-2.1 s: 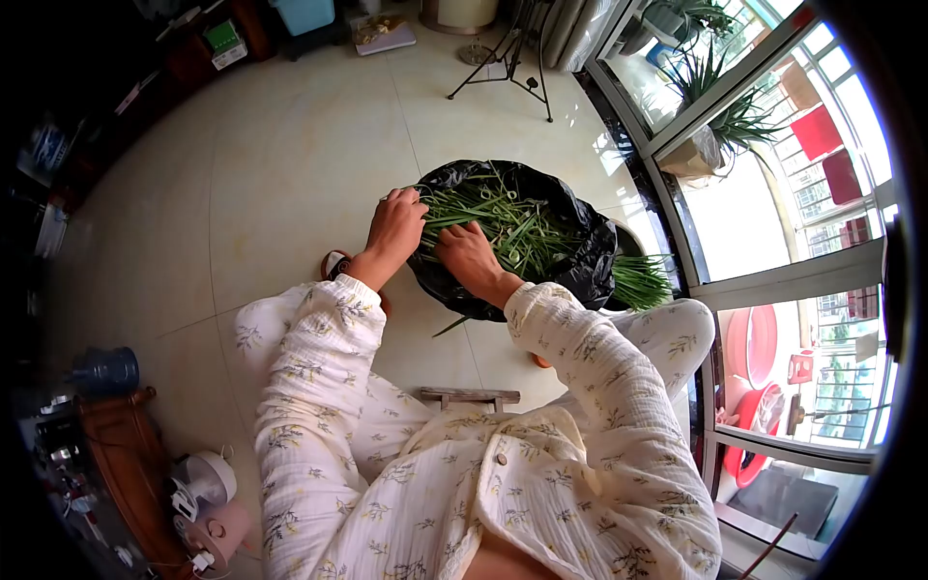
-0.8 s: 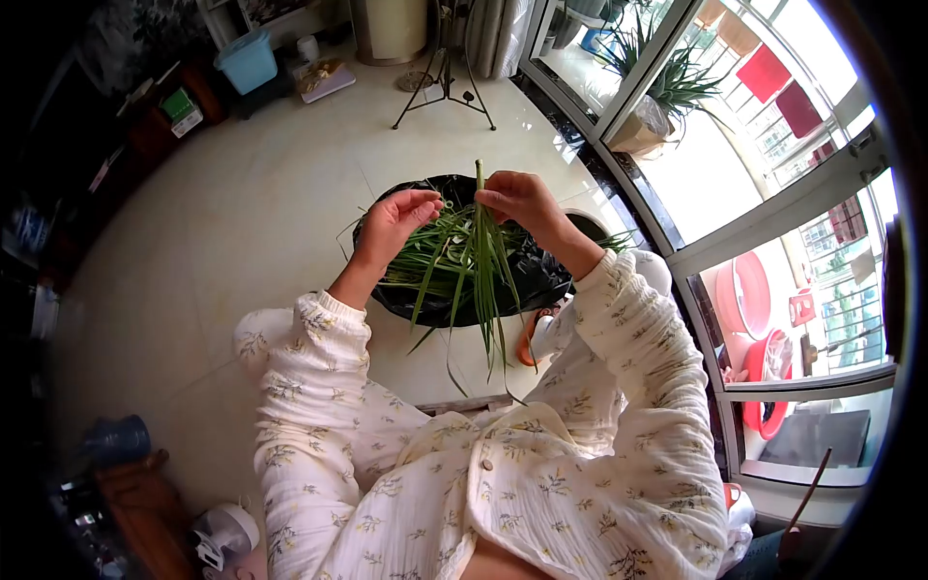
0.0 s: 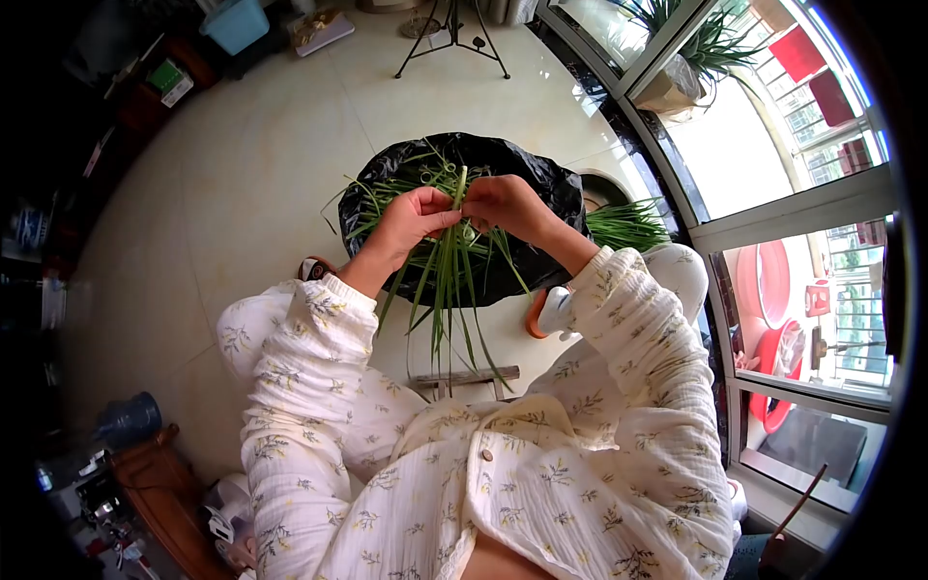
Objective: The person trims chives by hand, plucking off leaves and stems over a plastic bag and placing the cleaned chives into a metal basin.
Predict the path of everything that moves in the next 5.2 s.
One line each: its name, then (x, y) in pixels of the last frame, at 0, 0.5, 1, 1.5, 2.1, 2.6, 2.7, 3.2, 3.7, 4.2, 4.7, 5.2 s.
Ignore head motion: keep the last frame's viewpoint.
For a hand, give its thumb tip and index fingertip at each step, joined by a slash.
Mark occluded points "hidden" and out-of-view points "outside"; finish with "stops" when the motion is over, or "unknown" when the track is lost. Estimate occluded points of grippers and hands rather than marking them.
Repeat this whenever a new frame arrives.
green chive stalk: (454, 244) (432, 261) (436, 256) (483, 249) (570, 277) (581, 291) (580, 290) (561, 278) (523, 274) (505, 263) (514, 274) (514, 235)
left hand: (457, 215)/(456, 207) (433, 226)/(433, 223) (416, 209)/(422, 212) (444, 220)/(438, 219) (490, 186)/(488, 187) (493, 188)/(491, 190) (494, 188)/(491, 191) (482, 188)/(485, 180) (494, 199)/(493, 208) (475, 189)/(488, 195) (469, 183)/(473, 195) (455, 197)/(444, 193)
right hand: (468, 208)/(471, 210) (511, 136)/(513, 136) (458, 196)/(465, 188) (458, 216)/(460, 222) (536, 227)/(530, 243) (550, 242)/(546, 259) (549, 242)/(545, 258) (542, 230)/(532, 247) (494, 226)/(485, 240) (495, 217)/(476, 236) (496, 217)/(479, 234) (532, 183)/(516, 185)

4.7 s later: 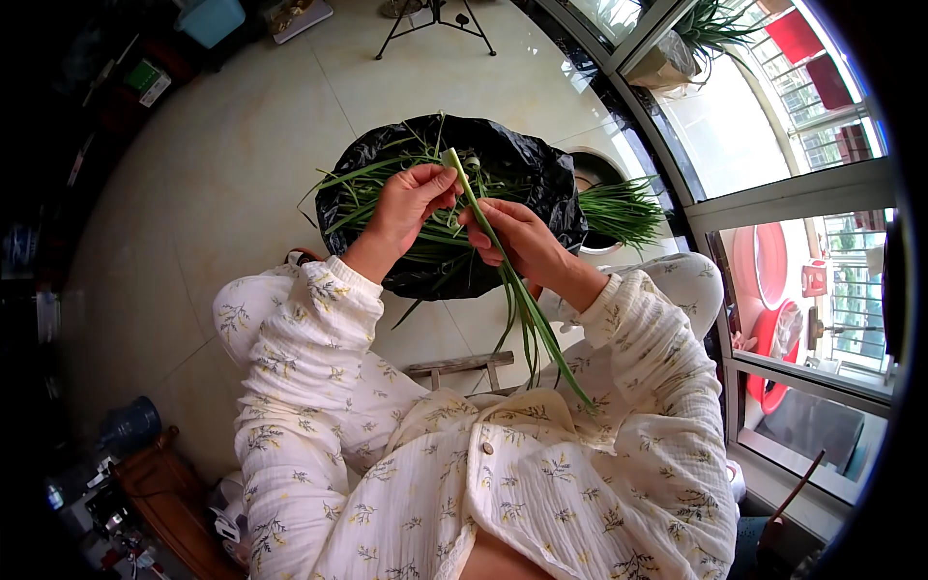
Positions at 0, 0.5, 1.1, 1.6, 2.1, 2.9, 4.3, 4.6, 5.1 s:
green chive stalk: (503, 264) (502, 222) (498, 213) (494, 216) (544, 238) (609, 251) (561, 175) (569, 169) (581, 170)
left hand: (451, 167)/(457, 180) (438, 182)/(426, 178) (478, 188)/(507, 211) (480, 201)/(493, 213) (438, 165)/(431, 162) (424, 140)/(418, 136) (506, 218)/(542, 248) (498, 232)/(529, 266) (482, 257)/(502, 277)
right hand: (482, 203)/(464, 222) (520, 166)/(502, 168) (518, 151)/(499, 140) (505, 157)/(489, 158) (508, 181)/(499, 183) (580, 210)/(569, 210) (607, 91)/(591, 84) (620, 88)/(606, 80) (634, 89)/(621, 80)

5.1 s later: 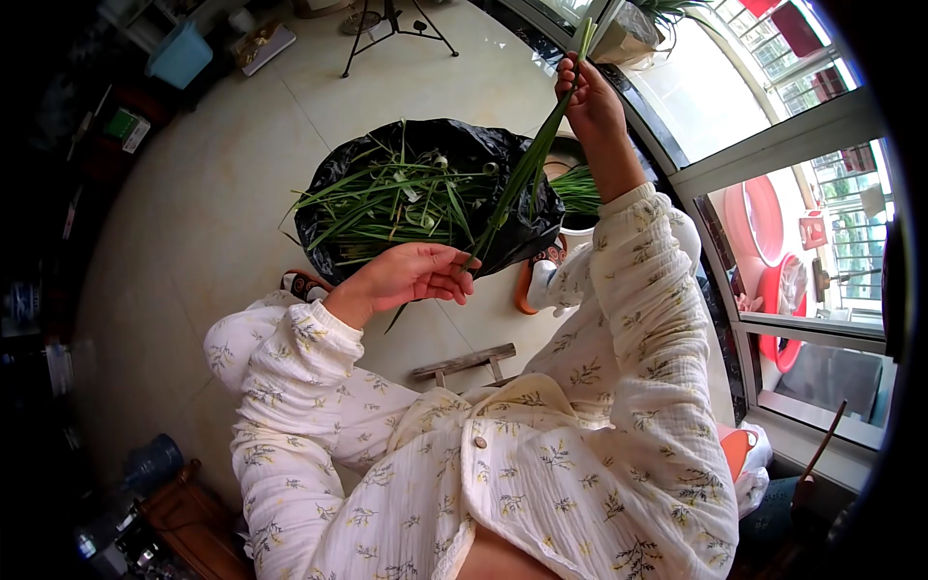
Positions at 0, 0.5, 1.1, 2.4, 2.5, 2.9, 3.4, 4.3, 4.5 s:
green chive stalk: (536, 149) (546, 134) (546, 127) (557, 116) (558, 122) (545, 129) (643, 125) (589, 180) (584, 177)
left hand: (451, 250)/(475, 267) (436, 235)/(443, 249) (418, 215)/(410, 216) (417, 196)/(423, 206) (427, 202)/(420, 192) (464, 208)/(476, 210) (415, 194)/(419, 198) (392, 168)/(393, 147) (383, 163)/(384, 151)
right hand: (582, 61)/(568, 55) (596, 50)/(587, 43) (609, 52)/(607, 49) (636, 58)/(632, 54) (630, 55)/(625, 52) (610, 46)/(604, 44) (688, 71)/(684, 66) (557, 184)/(554, 180) (556, 175)/(552, 164)

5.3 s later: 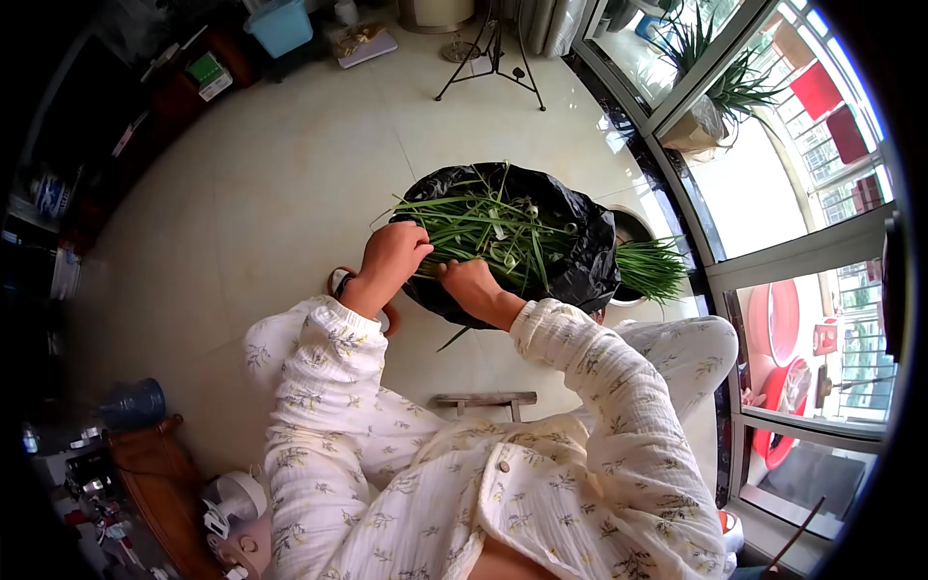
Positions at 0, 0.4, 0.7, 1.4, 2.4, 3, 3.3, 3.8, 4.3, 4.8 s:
thin green chive stalk: (457, 273) (512, 221) (564, 246) (516, 253) (486, 289) (510, 291) (515, 292) (524, 293) (547, 298) (569, 254)
left hand: (429, 247)/(423, 245) (430, 204)/(428, 194) (469, 177)/(482, 173) (515, 223)/(517, 223) (472, 246)/(476, 250) (493, 239)/(498, 245) (494, 235)/(500, 241) (485, 225)/(477, 228) (477, 215)/(466, 214) (527, 215)/(535, 203)
right hand: (456, 282)/(450, 273) (516, 200)/(522, 198) (581, 164)/(568, 174) (527, 224)/(527, 229) (489, 253)/(497, 261) (503, 261)/(505, 270) (513, 253)/(507, 265) (511, 256)/(514, 273) (532, 251)/(533, 269) (602, 169)/(587, 164)

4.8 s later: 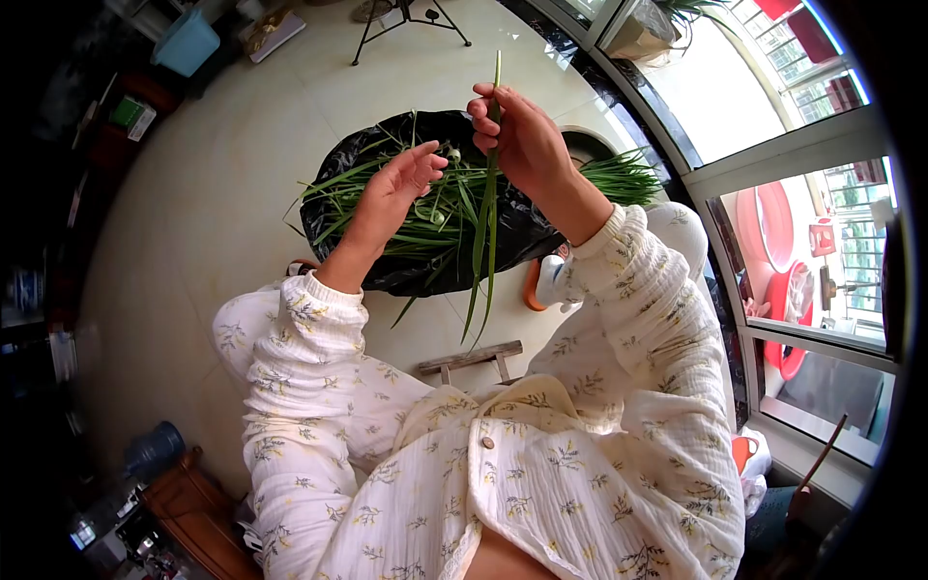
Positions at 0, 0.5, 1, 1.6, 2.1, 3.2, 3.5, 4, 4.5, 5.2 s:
thin green chive stalk: (489, 196) (499, 159) (514, 150) (548, 130) (619, 157) (600, 186) (599, 182) hidden hidden hidden
leafy green chive stalk: hidden hidden hidden hidden hidden hidden hidden hidden (374, 245) (298, 89)
left hand: (425, 165)/(437, 148) (458, 184)/(489, 195) (466, 222)/(479, 231) (462, 209)/(471, 214) (425, 203)/(422, 182) (406, 171)/(408, 141) (406, 171)/(409, 144) (352, 216)/(347, 212) (343, 245)/(338, 241) (333, 154)/(337, 141)
right hand: (501, 89)/(479, 88) (523, 59)/(506, 57) (555, 41)/(539, 35) (612, 45)/(601, 39) (689, 92)/(682, 83) (567, 181)/(566, 180) (558, 184)/(558, 184) (548, 89)/(545, 90) (378, 251)/(376, 244) outside

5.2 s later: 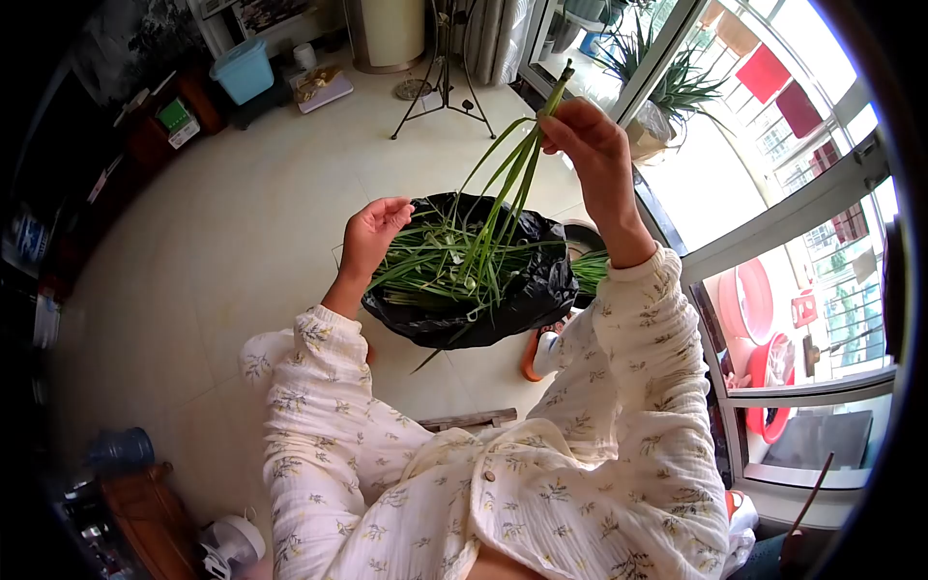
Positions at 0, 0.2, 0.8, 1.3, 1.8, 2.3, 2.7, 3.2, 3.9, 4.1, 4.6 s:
leafy green chive stalk: (519, 167) (512, 165) (439, 214) (438, 242) (438, 242) (438, 242) (438, 242) (438, 242) (438, 242) (438, 242) (417, 241)
single chive leaf: hidden hidden (524, 168) (566, 182) (529, 180) (528, 175) (501, 154) (519, 162) (535, 178) (505, 216) hidden
left hand: (409, 210)/(411, 201) (438, 199)/(438, 172) (421, 187)/(436, 188) (392, 237)/(380, 251) (482, 244)/(485, 248) (462, 228)/(463, 239) (410, 178)/(421, 185) (433, 209)/(438, 217) (442, 227)/(444, 224) (415, 216)/(410, 207) (372, 210)/(352, 206)
right hand: (547, 123)/(544, 121) (532, 126)/(530, 128) (566, 119)/(558, 124) (614, 140)/(604, 142) (564, 142)/(557, 147) (589, 137)/(582, 141) (577, 141)/(570, 143) (622, 131)/(614, 130) (579, 141)/(576, 140) (494, 195)/(497, 191) (490, 243)/(480, 235)

